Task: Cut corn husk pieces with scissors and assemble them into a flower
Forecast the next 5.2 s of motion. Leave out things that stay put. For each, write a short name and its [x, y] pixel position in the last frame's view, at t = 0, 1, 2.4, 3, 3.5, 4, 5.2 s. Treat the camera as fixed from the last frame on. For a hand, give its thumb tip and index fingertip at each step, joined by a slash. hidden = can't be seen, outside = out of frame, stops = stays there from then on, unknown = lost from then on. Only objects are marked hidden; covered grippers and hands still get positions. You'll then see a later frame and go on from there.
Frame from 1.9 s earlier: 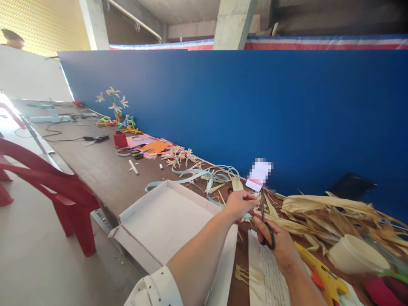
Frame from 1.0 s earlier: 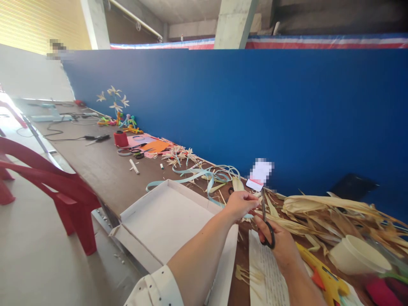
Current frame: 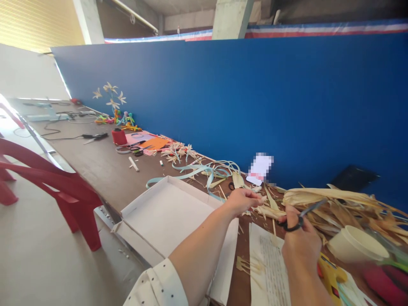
black-handled scissors: [300, 218] [316, 224] [338, 231] [330, 228] [325, 226] [323, 226] [320, 224]
small corn husk piece: [262, 199] [264, 257] [266, 254] stops
light blue ribbon strip: [218, 197] [218, 197] [250, 207] [246, 209] stops
left hand: [264, 202]/[261, 201] [264, 255]/[265, 255] [246, 198]/[249, 203] [235, 203]/[236, 201] [236, 209]/[237, 206] [250, 205]/[250, 203] [229, 191]/[230, 192]
right hand: [287, 207]/[284, 208] [302, 210]/[304, 207] [326, 215]/[321, 213] [315, 212]/[311, 211] [312, 210]/[309, 211] [309, 210]/[306, 209] [304, 209]/[303, 208]

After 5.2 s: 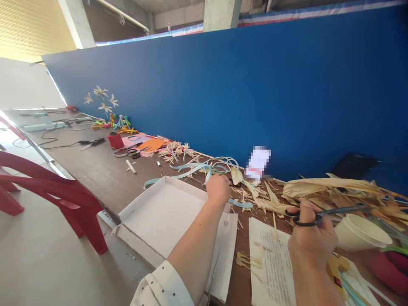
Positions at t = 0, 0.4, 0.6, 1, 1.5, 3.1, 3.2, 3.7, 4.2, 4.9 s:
black-handled scissors: [319, 215] [319, 215] [318, 215] [317, 214] [317, 214] [307, 212] [306, 212] [330, 219] [319, 215] [306, 211]
light blue ribbon strip: [241, 204] [241, 204] [241, 204] [250, 206] [238, 187] [240, 186] [240, 186] [210, 188] [212, 191] [212, 191]
left hand: [227, 187]/[229, 188] [228, 195]/[230, 193] [233, 199]/[232, 196] [248, 211]/[246, 205] [237, 195]/[236, 192] [239, 191]/[241, 189] [239, 190]/[241, 189] [233, 187]/[233, 181] [255, 202]/[256, 203] [257, 198]/[257, 203]
right hand: [303, 201]/[302, 199] [303, 201]/[303, 200] [302, 200]/[300, 199] [301, 200]/[301, 199] [301, 199]/[300, 198] [292, 199]/[293, 196] [291, 199]/[293, 196] [313, 202]/[310, 202] [304, 200]/[303, 199] [291, 199]/[290, 198]

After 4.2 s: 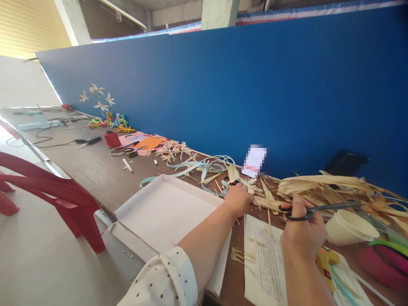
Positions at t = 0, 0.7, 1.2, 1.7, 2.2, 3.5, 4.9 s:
black-handled scissors: [310, 211] [298, 207] [262, 205] [255, 208] [256, 208] [279, 201] [279, 201]
small corn husk piece: hidden [250, 197] [251, 182] [248, 181] [247, 183] [259, 201] [255, 202]
left hand: [250, 200]/[252, 201] [252, 195]/[252, 200] [250, 187]/[249, 185] [249, 181]/[247, 183] [250, 183]/[246, 187] [260, 199]/[259, 196] [256, 195]/[257, 199]
right hand: [297, 197]/[296, 196] [284, 196]/[283, 194] [251, 201]/[250, 198] [245, 204]/[242, 202] [246, 204]/[243, 202] [262, 200]/[270, 185] [261, 200]/[268, 187]

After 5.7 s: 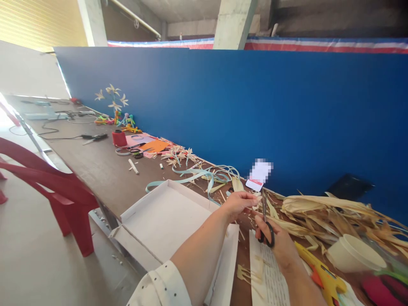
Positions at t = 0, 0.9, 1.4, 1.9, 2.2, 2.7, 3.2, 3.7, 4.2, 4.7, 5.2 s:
black-handled scissors: [265, 222] [264, 223] [264, 222] [268, 221] [265, 221] [265, 222] [264, 222] [286, 221] [286, 221] [282, 221] [263, 223]
small corn husk piece: [258, 199] [257, 198] [257, 198] [257, 198] [257, 199] [257, 198] [257, 198] [265, 214] [266, 216] [264, 209] [256, 198]
left hand: [262, 201]/[257, 201] [262, 204]/[256, 204] [263, 204]/[257, 204] [260, 200]/[256, 201] [259, 199]/[255, 199] [258, 197]/[251, 199] [259, 197]/[251, 201] [269, 218]/[262, 217] [268, 216]/[264, 215] [266, 211]/[262, 211] [261, 200]/[256, 201]
right hand: [258, 217]/[253, 214] [255, 218]/[251, 214] [255, 219]/[251, 216] [258, 216]/[256, 215] [256, 217]/[254, 216] [255, 217]/[252, 216] [255, 217]/[252, 215] [270, 217]/[278, 205] [270, 216]/[277, 206] [271, 214]/[270, 211] [255, 218]/[257, 235]

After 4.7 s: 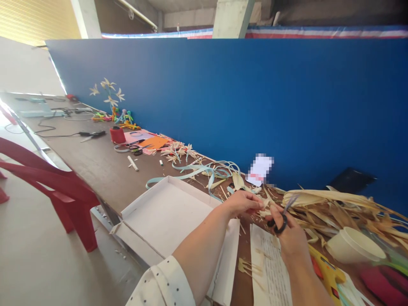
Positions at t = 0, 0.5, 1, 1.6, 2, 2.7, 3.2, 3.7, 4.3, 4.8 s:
black-handled scissors: [282, 215] [263, 217] [264, 218] [264, 219] [266, 217] [292, 217] [292, 216] [289, 216] [268, 217] [266, 217]
small corn husk piece: [265, 203] [257, 193] [257, 194] [256, 194] [258, 202] [272, 210] [272, 211] [274, 210] [263, 195] [260, 194]
left hand: [267, 205]/[263, 205] [262, 195]/[257, 196] [263, 196]/[256, 198] [262, 199]/[256, 199] [261, 198]/[255, 198] [268, 209]/[269, 209] [271, 213]/[272, 209] [272, 211]/[270, 211] [263, 196]/[260, 198] [263, 196]/[259, 197]
right hand: [271, 208]/[270, 205] [256, 212]/[258, 229] [255, 213]/[250, 217] [254, 216]/[250, 213] [257, 211]/[254, 206] [275, 209]/[283, 201] [276, 210]/[284, 201] [273, 211]/[280, 201] [261, 210]/[261, 226] [258, 212]/[253, 208]

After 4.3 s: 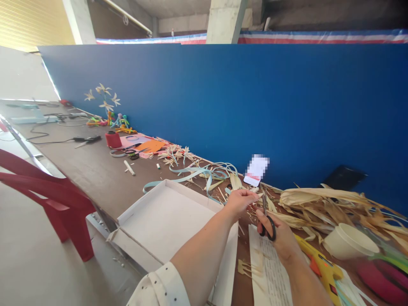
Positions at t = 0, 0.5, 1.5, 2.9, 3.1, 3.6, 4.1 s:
right hand: [258, 211]/[259, 226] [255, 212]/[250, 209] [255, 214]/[250, 209] [254, 212]/[250, 209] [253, 213]/[249, 210] [252, 214]/[249, 213] [256, 216]/[265, 214]

